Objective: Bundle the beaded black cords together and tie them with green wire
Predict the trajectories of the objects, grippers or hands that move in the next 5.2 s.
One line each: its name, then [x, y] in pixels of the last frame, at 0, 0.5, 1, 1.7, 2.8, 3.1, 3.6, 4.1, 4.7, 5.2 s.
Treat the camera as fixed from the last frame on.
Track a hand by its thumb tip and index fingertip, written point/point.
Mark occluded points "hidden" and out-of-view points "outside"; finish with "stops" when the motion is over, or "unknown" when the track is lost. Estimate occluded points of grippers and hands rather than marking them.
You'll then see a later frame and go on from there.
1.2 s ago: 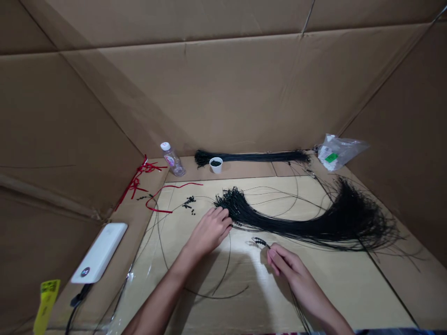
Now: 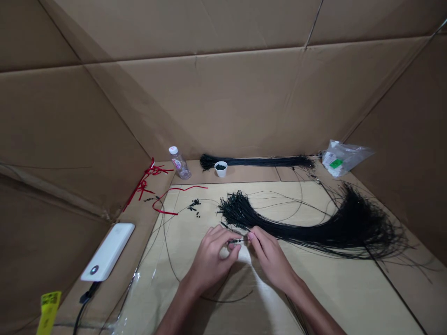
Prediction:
small bunch of beaded black cords: [255, 244] [253, 246] [251, 244] [244, 254] [259, 259] [256, 267] [257, 267] [253, 271] [241, 276] [267, 315]
left hand: [239, 244]/[243, 241] [240, 245]/[240, 249] [238, 245]/[239, 246] [245, 261]/[244, 262] [213, 269]/[212, 274] [221, 268]/[220, 273] [236, 260]/[232, 263] [242, 279]/[234, 280] [208, 283]/[207, 288] [152, 289]/[143, 304]
right hand: [250, 233]/[252, 249] [251, 235]/[253, 251] [248, 238]/[250, 254] [243, 257]/[246, 273] [281, 277]/[280, 248] [263, 298]/[259, 308] [260, 287]/[255, 296] [249, 279]/[245, 289] [250, 270]/[264, 290] unknown

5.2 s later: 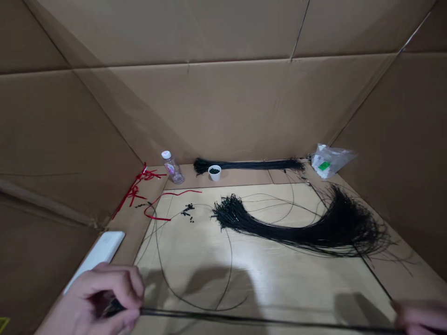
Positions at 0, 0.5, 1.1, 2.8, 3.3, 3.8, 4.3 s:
small bunch of beaded black cords: [262, 319] [271, 317] [288, 266] [250, 283] [234, 310] [252, 304] [266, 261]
left hand: [143, 301]/[133, 317] [252, 311]/[259, 314] [241, 235]/[241, 235] [238, 284]/[239, 291] [179, 290]/[174, 306] [236, 291]/[241, 298] [231, 231]/[232, 228]

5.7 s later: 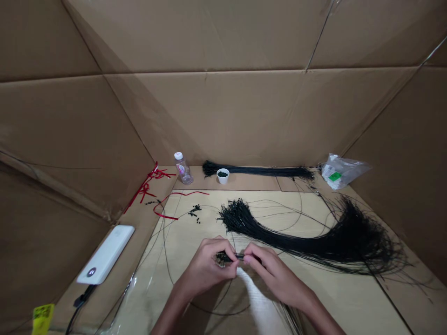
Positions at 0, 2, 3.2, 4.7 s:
small bunch of beaded black cords: [251, 262] [268, 291] [279, 261] [261, 306]
left hand: [234, 263]/[235, 266] [255, 289]/[264, 288] [237, 238]/[238, 240] [234, 293]/[240, 297]
right hand: [244, 256]/[248, 270] [272, 292]/[267, 317] [252, 233]/[255, 249] [270, 296]/[262, 293]

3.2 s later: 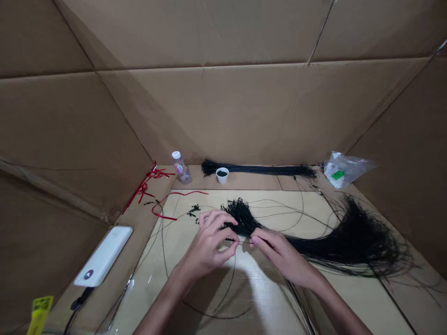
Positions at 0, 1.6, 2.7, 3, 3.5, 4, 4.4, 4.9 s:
small bunch of beaded black cords: [279, 265] [261, 314] [289, 269] [290, 269] [297, 270] [289, 269] [275, 268] [278, 270]
left hand: [236, 240]/[237, 243] [232, 300]/[239, 304] [239, 226]/[239, 227] [240, 224]/[239, 226] [242, 224]/[243, 227] [239, 231]/[242, 233] [228, 233]/[231, 229] [243, 242]/[242, 241]
right hand: [251, 236]/[255, 252] [270, 303]/[262, 298] [280, 251]/[281, 274] [282, 250]/[282, 272] [287, 244]/[287, 265] [263, 223]/[261, 241] [243, 229]/[248, 246] [243, 234]/[250, 252]

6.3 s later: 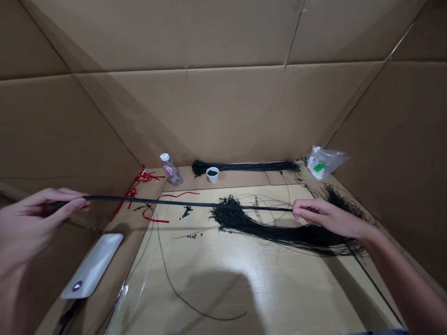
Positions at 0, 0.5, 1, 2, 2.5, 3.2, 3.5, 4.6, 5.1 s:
small bunch of beaded black cords: [199, 205] [241, 231] [281, 320] [284, 262] [279, 257] [277, 250] [259, 260] [253, 231] [256, 232]
left hand: [96, 195]/[84, 200] [131, 221]/[118, 227] [267, 326]/[268, 329] [227, 220]/[228, 223] [226, 224]/[227, 223] [230, 233]/[231, 236] [228, 235]/[230, 234] [164, 219]/[162, 224] [150, 215]/[147, 220]

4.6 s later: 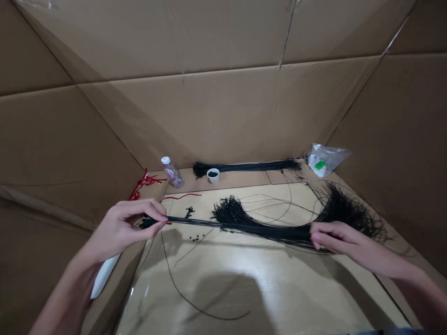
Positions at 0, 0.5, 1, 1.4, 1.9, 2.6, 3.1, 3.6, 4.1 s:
small bunch of beaded black cords: [251, 230] [255, 231] [264, 213] [256, 163] [247, 163] hidden hidden hidden hidden
single thin black cord: [194, 248] [194, 248] [194, 248] [194, 248] [194, 248] [194, 248] [208, 227] [203, 196] [194, 195]
left hand: [165, 220]/[163, 226] [152, 217]/[149, 222] [173, 204]/[172, 207] [200, 162]/[199, 162] [205, 161]/[204, 163] [214, 166]/[213, 167] [209, 227]/[210, 232] [129, 201]/[133, 200] [123, 220]/[126, 219]
right hand: [303, 234]/[317, 248] [374, 245]/[356, 241] unknown

